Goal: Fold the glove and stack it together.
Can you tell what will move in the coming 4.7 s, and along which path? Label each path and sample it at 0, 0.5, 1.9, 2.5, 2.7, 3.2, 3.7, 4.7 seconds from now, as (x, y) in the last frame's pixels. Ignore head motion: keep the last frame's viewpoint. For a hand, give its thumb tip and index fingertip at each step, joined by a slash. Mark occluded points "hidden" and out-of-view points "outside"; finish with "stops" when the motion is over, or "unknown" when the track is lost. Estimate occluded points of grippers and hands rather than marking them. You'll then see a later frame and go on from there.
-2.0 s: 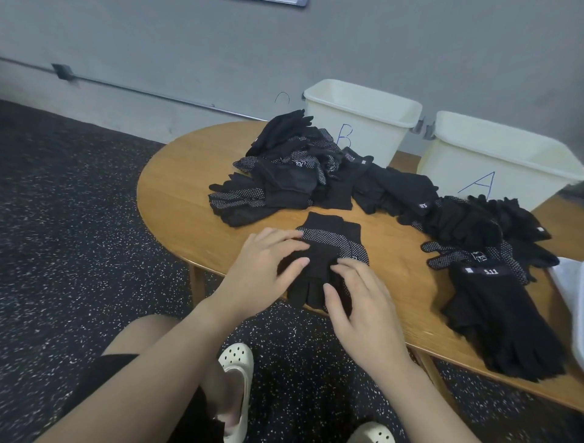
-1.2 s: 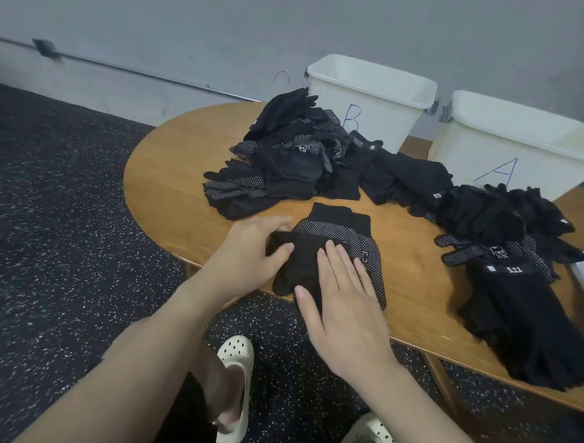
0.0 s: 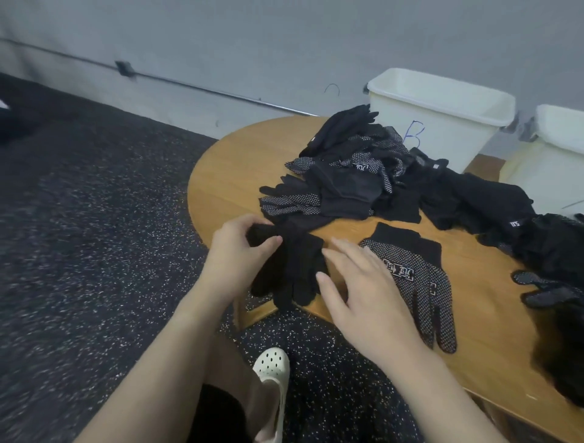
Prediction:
plain black knit glove: (290, 262) (296, 246) stops
black fingerless glove: (493, 206) (493, 206) (493, 206) (489, 198) (484, 198) (530, 169) (466, 256) (447, 281)
left hand: (277, 236)/(273, 232) (290, 248)/(287, 216) (447, 288)/(444, 254) (473, 279)/(468, 248) (469, 283)/(466, 249) (465, 290)/(469, 250) (459, 278)/(419, 195) (414, 287)/(394, 303)
right hand: (320, 272)/(321, 248) (306, 257)/(296, 231) (484, 305)/(475, 294) (499, 231)/(508, 216) (489, 220)/(499, 213) (576, 150)/(559, 160) (518, 220)/(526, 240) (475, 254)/(463, 255)

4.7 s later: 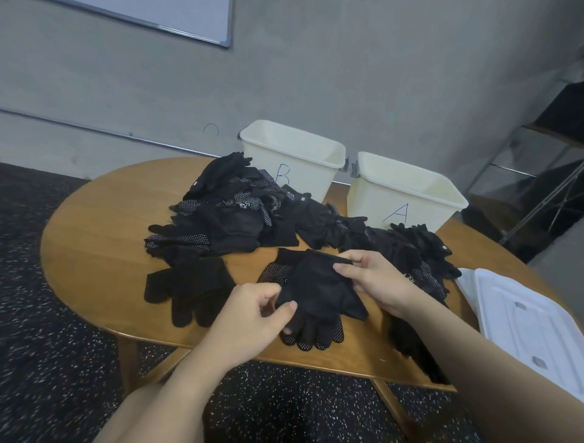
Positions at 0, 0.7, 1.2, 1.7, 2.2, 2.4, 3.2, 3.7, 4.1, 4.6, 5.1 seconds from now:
black fingerless glove: (319, 290) (328, 296) (334, 292) (324, 291) (319, 291) (312, 306) (318, 319) (362, 277) (355, 276) stops
black glove with white grip dots: hidden hidden (394, 247) (392, 229) (370, 235) (337, 277) (320, 281) (316, 282) (314, 279) (304, 309) (311, 312)
left hand: (294, 303)/(283, 320) (326, 309)/(325, 276) (329, 305)/(328, 275) (315, 307)/(315, 274) (319, 307)/(291, 262) (319, 308)/(294, 264) (305, 283)/(300, 288) (294, 278)/(284, 289) (299, 269)/(290, 283) (292, 270)/(307, 278) (286, 291)/(283, 264)
right hand: (335, 265)/(328, 267) (363, 245)/(362, 245) (396, 242)/(394, 245) (409, 208)/(405, 214) (389, 207)/(388, 216) (359, 257)/(356, 268) (332, 272)/(328, 277) (371, 256)/(378, 264) (312, 257)/(310, 247) (306, 291)/(306, 289) (308, 300)/(305, 306)

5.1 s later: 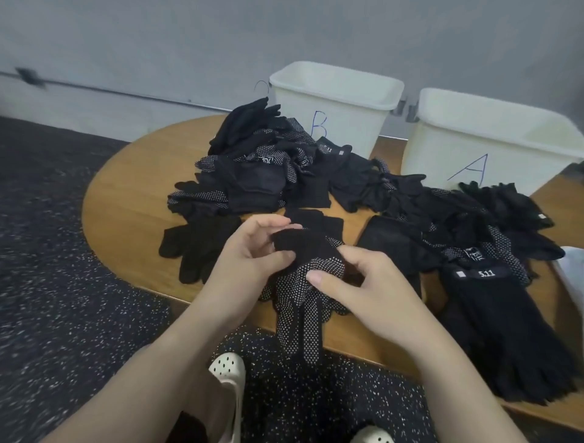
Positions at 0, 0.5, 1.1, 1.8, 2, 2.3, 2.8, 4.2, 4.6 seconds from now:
black glove with white grip dots: (306, 283) (342, 296) (332, 293) (274, 240) (264, 233) (264, 232) (283, 246) (289, 262) (292, 264)
left hand: (294, 256)/(293, 225) (323, 270)/(335, 261) (290, 252)/(296, 247) (224, 220)/(228, 250) (203, 206)/(219, 249) (226, 231)/(229, 246) (242, 239)/(243, 235) (291, 270)/(297, 237) (289, 265)/(300, 241)
right hand: (313, 269)/(314, 276) (344, 265)/(341, 276) (346, 257)/(329, 237) (278, 207)/(275, 199) (267, 203)/(255, 199) (277, 204)/(267, 202) (298, 217)/(305, 224) (300, 286)/(299, 260) (309, 306)/(307, 299)

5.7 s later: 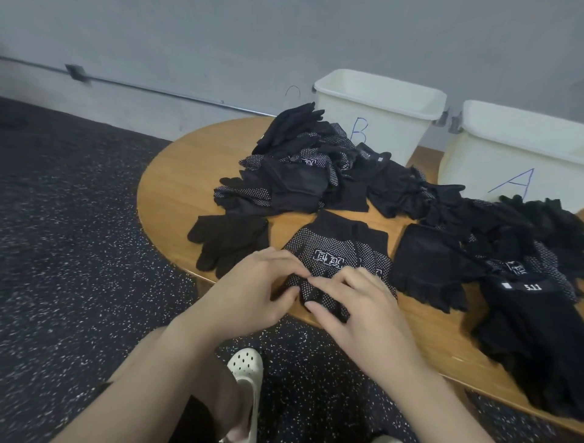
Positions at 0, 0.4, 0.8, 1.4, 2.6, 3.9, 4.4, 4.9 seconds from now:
black fingerless glove: (297, 185) (297, 185) (297, 185) (297, 185) (297, 185) (297, 182) (301, 95) (384, 145)
left hand: (298, 287)/(313, 274) (298, 262)/(311, 254) (298, 245)/(311, 245) (343, 254)/(350, 226) (342, 264)/(340, 228) (327, 262)/(328, 229) (322, 258)/(320, 227) (319, 231)/(322, 210)
right hand: (309, 304)/(309, 281) (309, 306)/(307, 292) (309, 289)/(310, 297) (330, 306)/(325, 289) (331, 205)/(332, 190) (309, 186)/(309, 185) (343, 89)/(334, 93) (424, 144)/(412, 143)

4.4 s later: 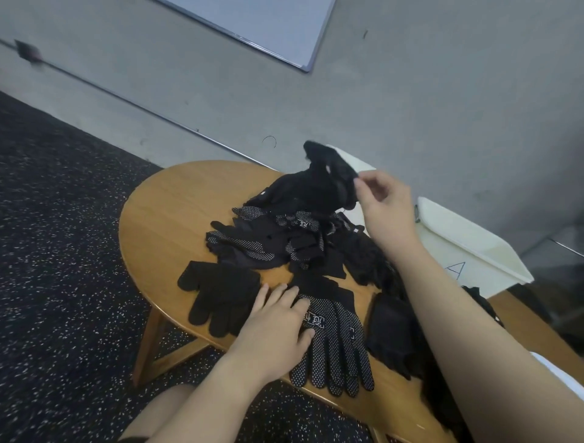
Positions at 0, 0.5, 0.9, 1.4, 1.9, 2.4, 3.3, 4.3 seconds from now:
black fingerless glove: (324, 181) (389, 239) (395, 302) (396, 304) (426, 325) (440, 344) (443, 329) (414, 322)
left hand: (313, 321)/(310, 289) (321, 299)/(324, 278) (411, 345)/(400, 319) (387, 306)/(391, 297) (414, 320)/(419, 318) (408, 326)/(391, 289) (425, 345)/(433, 319) (392, 308)/(393, 307)
right hand: (356, 183)/(350, 185) (415, 244)/(407, 241) (407, 317)/(402, 311) (404, 334)/(400, 324) (393, 351)/(407, 315) (441, 335)/(433, 353) (433, 320)/(419, 317) (424, 297)/(437, 283)

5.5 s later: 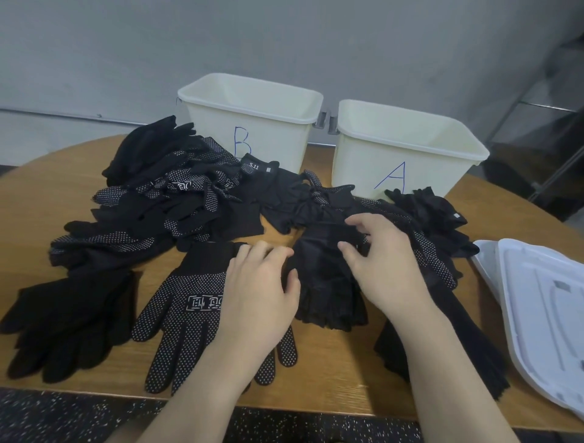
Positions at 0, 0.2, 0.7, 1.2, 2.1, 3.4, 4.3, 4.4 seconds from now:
black fingerless glove: (327, 272) (309, 271) (312, 270) (298, 287) (310, 260) stops
black glove with white grip dots: (237, 219) (237, 219) (237, 219) (237, 219) (217, 219) (263, 281) (233, 319) (235, 314)
left hand: (293, 270)/(291, 252) (303, 275)/(301, 246) (305, 279)/(296, 249) (242, 271)/(243, 249) (195, 301)/(198, 259) (219, 291)/(220, 292) (195, 284)/(209, 266) (202, 288)/(213, 265)
right hand: (343, 242)/(346, 218) (316, 249)/(309, 227) (313, 267)/(330, 231) (295, 256)/(299, 237) (216, 214)/(214, 209) (295, 266)/(278, 261) (254, 298)/(252, 272) (254, 285)/(253, 266)

